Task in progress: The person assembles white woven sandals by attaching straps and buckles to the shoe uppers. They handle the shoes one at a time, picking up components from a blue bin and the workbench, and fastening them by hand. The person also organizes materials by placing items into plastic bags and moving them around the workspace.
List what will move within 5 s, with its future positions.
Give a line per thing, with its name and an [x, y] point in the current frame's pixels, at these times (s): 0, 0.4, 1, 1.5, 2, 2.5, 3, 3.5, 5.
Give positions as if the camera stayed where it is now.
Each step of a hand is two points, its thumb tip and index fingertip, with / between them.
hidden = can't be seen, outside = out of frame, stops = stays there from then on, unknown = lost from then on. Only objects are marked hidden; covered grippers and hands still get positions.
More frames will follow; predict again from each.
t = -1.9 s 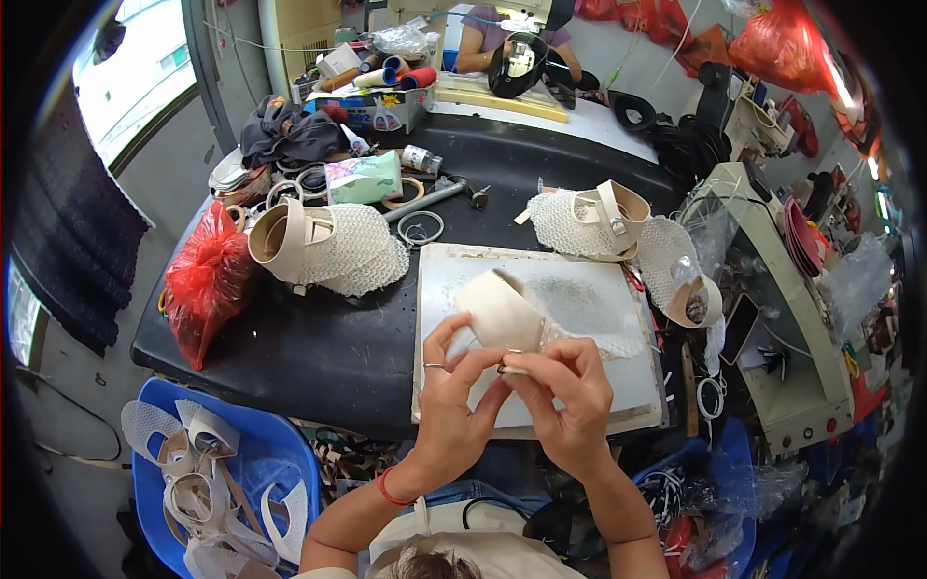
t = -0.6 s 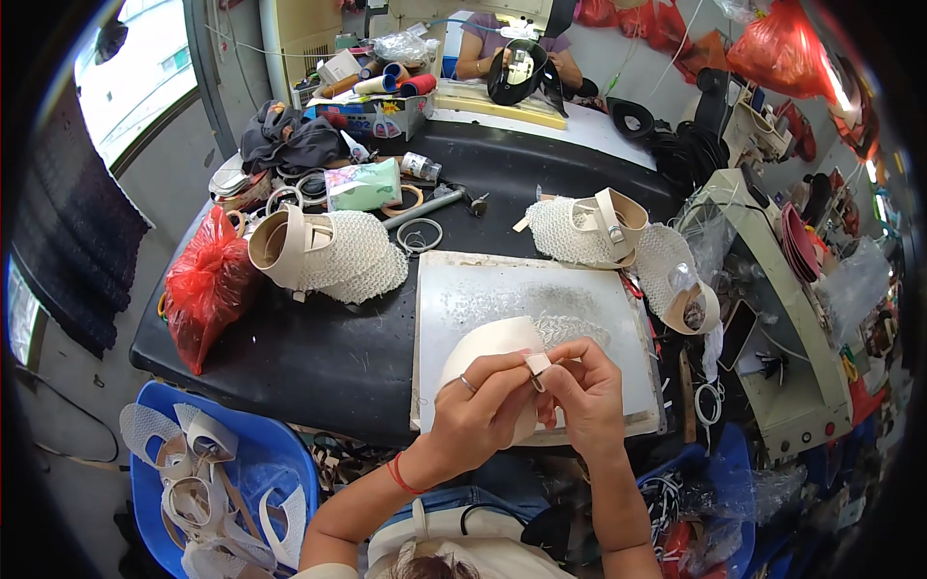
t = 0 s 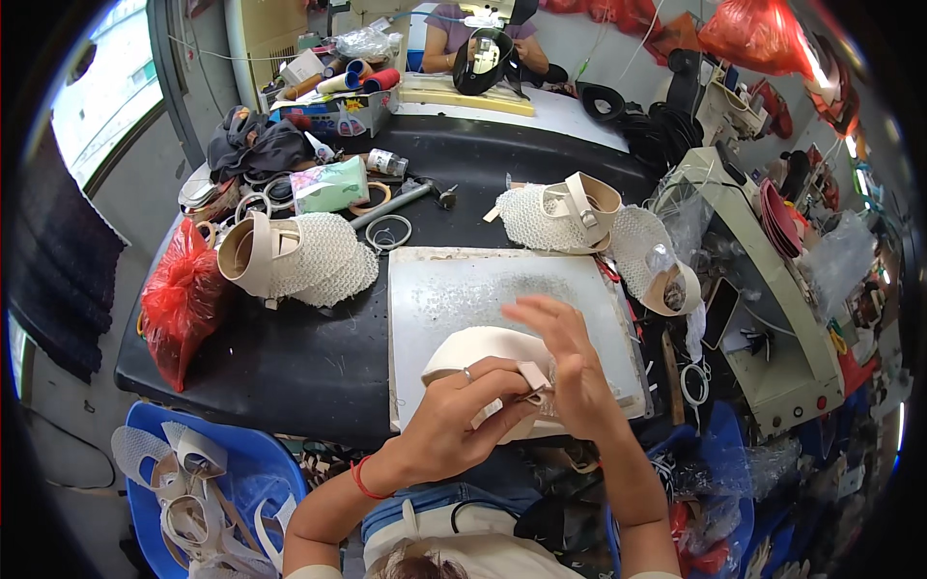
white woven sandal upper: [490, 369] [507, 365] [564, 215] stops
white woven sandal upper: [652, 261] [652, 261] [652, 261] [710, 239] [529, 376] [511, 378] [676, 315] [669, 318] [669, 318]
white woven sandal upper: [275, 527] [275, 527] [275, 527] [275, 527] [275, 527] [275, 527] [296, 529] [322, 361] [509, 321]
left hand: [521, 408]/[525, 389] [521, 395]/[529, 374] [434, 336]/[434, 296] [433, 360]/[444, 333] [413, 360]/[421, 344] [322, 386]/[326, 373] [313, 560]/[273, 533] [374, 395]/[365, 373] [456, 363]/[469, 351]
right hand: [543, 359]/[520, 326] [559, 354]/[556, 334] [616, 247]/[622, 252] [727, 253]/[730, 254] [557, 333]/[541, 318] [531, 370]/[529, 337] [675, 263]/[678, 246] [451, 381]/[444, 316] [509, 381]/[505, 366]

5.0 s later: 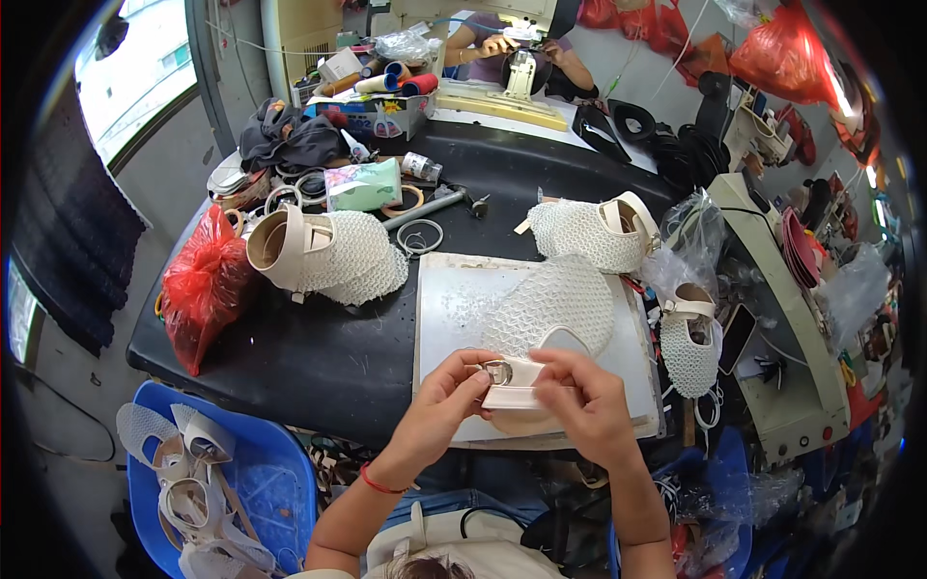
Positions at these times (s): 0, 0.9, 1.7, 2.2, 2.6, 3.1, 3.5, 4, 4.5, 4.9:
white woven sandal upper: [543, 333] [536, 367] [507, 349] [511, 350] [495, 343] [517, 334] [507, 325] [507, 325] [511, 335] [475, 336]
left hand: [485, 370]/[498, 359] [501, 392]/[521, 375] [534, 376]/[541, 363] [532, 390]/[535, 377] [499, 404]/[511, 374] [490, 395]/[500, 362] [503, 374]/[503, 346] [512, 373]/[502, 343] [515, 391]/[514, 349] [455, 379]/[444, 343]
right hand: [537, 391]/[534, 376] [526, 391]/[521, 371] [566, 352]/[567, 352] [543, 390]/[549, 372] [532, 392]/[535, 358] [502, 400]/[511, 364] [542, 381]/[539, 371] [533, 363]/[541, 349] [533, 359]/[543, 370] [548, 359]/[565, 313]

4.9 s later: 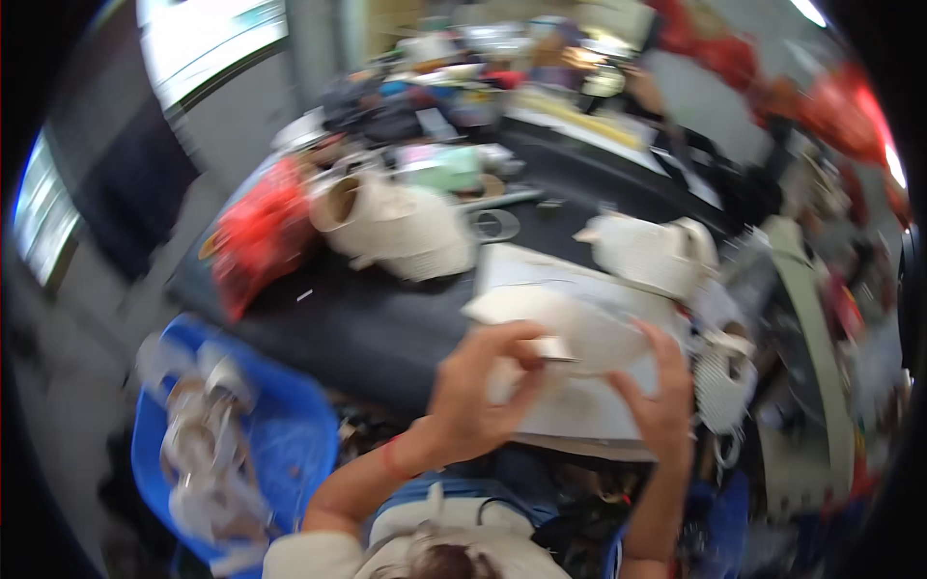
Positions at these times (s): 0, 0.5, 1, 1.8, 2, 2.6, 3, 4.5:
white woven sandal upper: [553, 330] [686, 260] [690, 283] stops
white woven sandal upper: [226, 379] [223, 380] [309, 288] [601, 349] [589, 361] [654, 325] [612, 345] [597, 341]
left hand: [533, 366]/[538, 328] [243, 404]/[233, 400] [431, 375]/[423, 355] [540, 355]/[532, 320] [507, 368]/[498, 356] [537, 379]/[548, 359] [536, 377]/[551, 362] [544, 378]/[564, 374]
right hand: [613, 367]/[638, 326] [720, 288]/[717, 298] [748, 316]/[750, 302] [550, 341]/[566, 306] [542, 326]/[555, 313] [606, 381]/[608, 354] [602, 381]/[596, 375] [567, 389]/[557, 392]

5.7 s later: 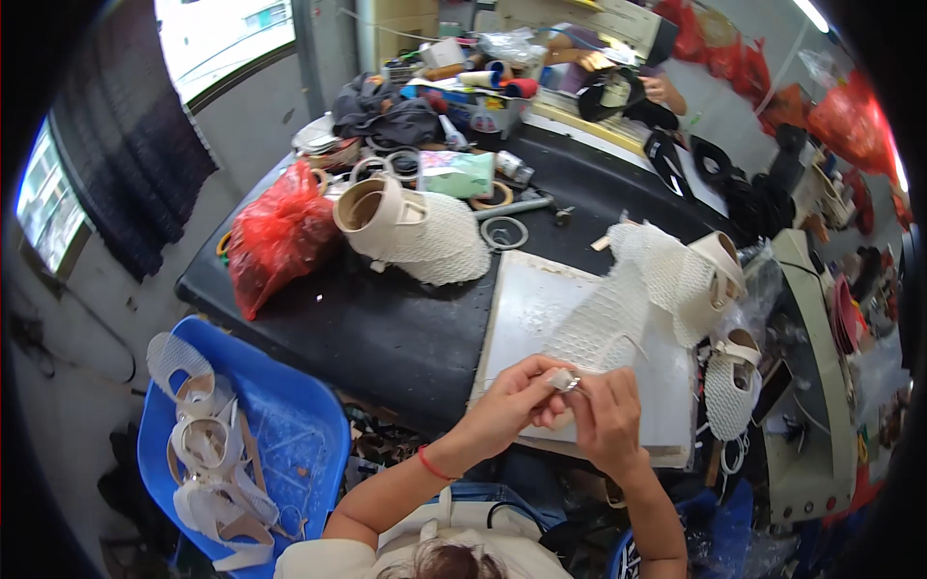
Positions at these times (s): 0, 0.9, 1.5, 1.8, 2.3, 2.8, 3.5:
white woven sandal upper: [597, 336] [560, 335] [568, 340] [561, 325] [579, 367] [585, 348] [581, 346]
left hand: [555, 375]/[573, 372] [585, 378]/[591, 361] [578, 389]/[580, 373] [574, 389]/[580, 365] [556, 376]/[554, 343] [578, 383]/[586, 363] [579, 386]/[582, 370]
right hand: [571, 393]/[577, 379] [611, 374]/[615, 368] [604, 391]/[607, 377] [599, 397]/[607, 366] [560, 396]/[558, 397] [603, 396]/[599, 380] [604, 381]/[608, 370]

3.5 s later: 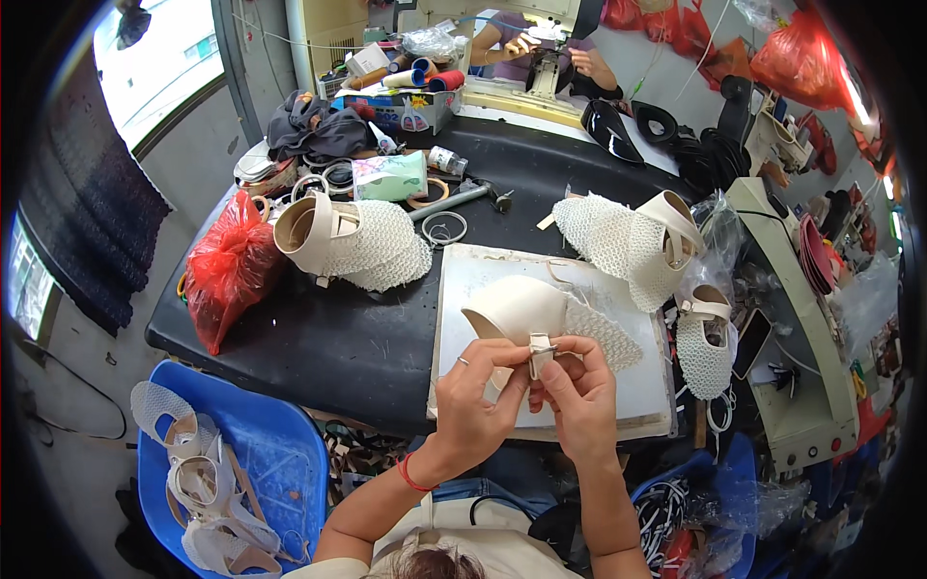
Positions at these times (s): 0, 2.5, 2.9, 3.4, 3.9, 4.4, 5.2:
white woven sandal upper: [543, 327] [635, 244] stops
clear plastic bag of dark pieces: [739, 502] [748, 517] [791, 459] [870, 369] [760, 308] [670, 287] [696, 274]
small clear bag of buckles: hidden [721, 284] [721, 284] [721, 284] [721, 284] [727, 289] [746, 303]
left hand: [525, 371]/[523, 353] [562, 237]/[568, 215] [653, 374]/[671, 339] [772, 207]/[710, 193] [579, 212]/[582, 188] [531, 157]/[528, 169] [513, 171]/[508, 171]
right hand: [549, 361]/[554, 350] [735, 522]/[731, 517] [780, 481]/[773, 474] [647, 352]/[653, 341] [656, 340]/[658, 321] [709, 302]/[724, 279] [764, 304]/[765, 304]

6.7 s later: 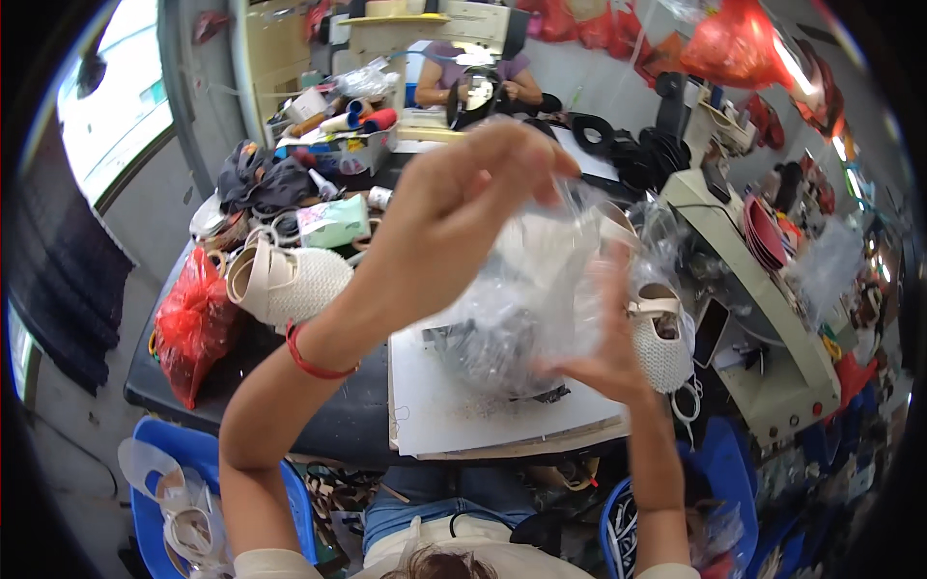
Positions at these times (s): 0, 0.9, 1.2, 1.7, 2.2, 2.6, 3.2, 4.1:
clear plastic bag of dark pieces: [514, 311] [405, 225] [472, 352] [519, 319] [497, 343] [523, 352] [691, 278] [665, 262]
left hand: [538, 157]/[557, 163] [366, 197]/[363, 190] [462, 210]/[468, 230] [462, 287]/[468, 281] [479, 327]/[479, 289] [490, 306]/[503, 289] [560, 358]/[566, 340] [543, 385]/[550, 370]
right hand: [550, 339]/[614, 241] [531, 252]/[528, 231] [530, 285]/[509, 272] [471, 320]/[491, 280] [507, 319]/[521, 301] [506, 339]/[519, 324] [749, 243]/[741, 250] [636, 287]/[654, 281]

